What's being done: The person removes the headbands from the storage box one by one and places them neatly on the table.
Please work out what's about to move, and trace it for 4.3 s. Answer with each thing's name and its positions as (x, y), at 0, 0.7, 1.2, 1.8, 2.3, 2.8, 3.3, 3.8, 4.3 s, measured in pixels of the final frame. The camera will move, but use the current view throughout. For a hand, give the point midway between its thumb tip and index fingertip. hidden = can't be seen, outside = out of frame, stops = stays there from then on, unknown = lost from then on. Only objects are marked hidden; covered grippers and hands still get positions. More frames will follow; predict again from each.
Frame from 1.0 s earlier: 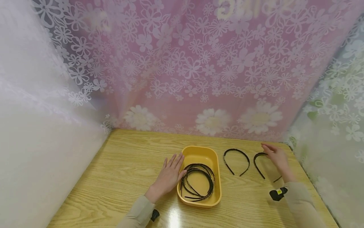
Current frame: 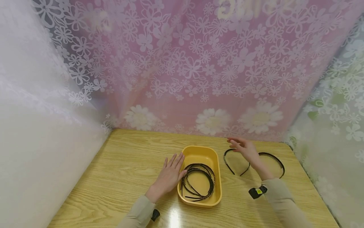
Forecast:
black toothed headband: (198, 185) (198, 185) (198, 185) (199, 185) (199, 185) (200, 184) (201, 184) (203, 178) (207, 166)
right hand: (233, 139) (215, 150) (206, 162) (205, 171) (206, 171) (207, 169) (209, 169) (211, 161) (214, 149)

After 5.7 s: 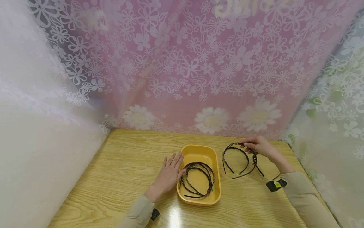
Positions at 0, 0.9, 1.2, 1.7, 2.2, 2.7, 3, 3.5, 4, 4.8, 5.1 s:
black toothed headband: (239, 160) (242, 177) (240, 182) (239, 192) stops
right hand: (245, 143) (244, 159) (241, 164) (237, 172) (237, 175) (237, 175) (237, 171) (234, 156) (224, 147) (206, 151) (203, 155)

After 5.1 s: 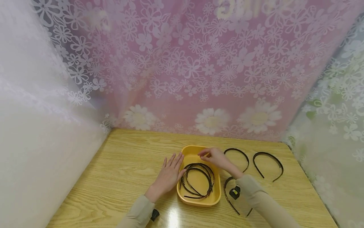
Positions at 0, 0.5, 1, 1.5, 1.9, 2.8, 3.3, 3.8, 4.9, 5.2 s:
black toothed headband: (196, 180) (196, 180) (196, 180) (197, 177) (197, 179) (199, 165) (200, 161) (199, 157) (212, 151) (220, 152)
right hand: (203, 156) (201, 163) (201, 163) (201, 160) (202, 162) (209, 151) (214, 148) (215, 145) (229, 142) (237, 142)

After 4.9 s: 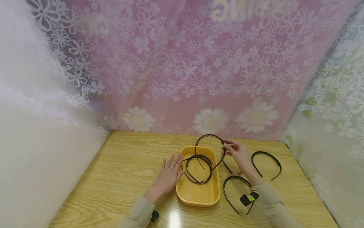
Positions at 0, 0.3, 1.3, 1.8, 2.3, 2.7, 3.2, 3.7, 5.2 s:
black toothed headband: (210, 151) (218, 152) (247, 158) (259, 166) (269, 178) (274, 190) (279, 199) stops
right hand: (227, 142) (235, 142) (264, 149) (276, 158) (285, 169) (287, 179) (292, 189) (292, 192) (260, 159)

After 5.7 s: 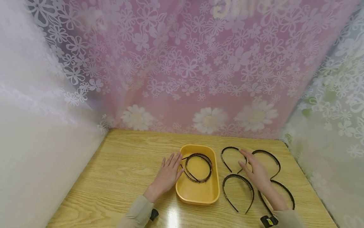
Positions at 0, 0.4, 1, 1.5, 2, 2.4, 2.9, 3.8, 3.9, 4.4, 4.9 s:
black toothed headband: (197, 168) (197, 168) (197, 168) (197, 168) (197, 168) (197, 168) (198, 168) (197, 175) (197, 175) (196, 172) (197, 164)
right hand: (242, 156) (227, 161) (216, 169) stops

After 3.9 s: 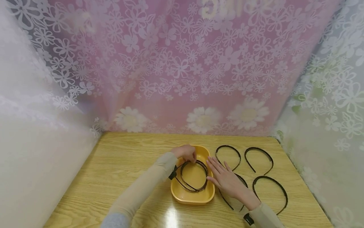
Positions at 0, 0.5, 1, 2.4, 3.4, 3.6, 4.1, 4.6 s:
black toothed headband: (191, 175) (190, 172) (191, 164) (186, 150) (164, 148) (158, 149) (146, 150) (135, 154)
left hand: (199, 162) (197, 157) (192, 150) (178, 142) (155, 144) (150, 145) (137, 147) (127, 151)

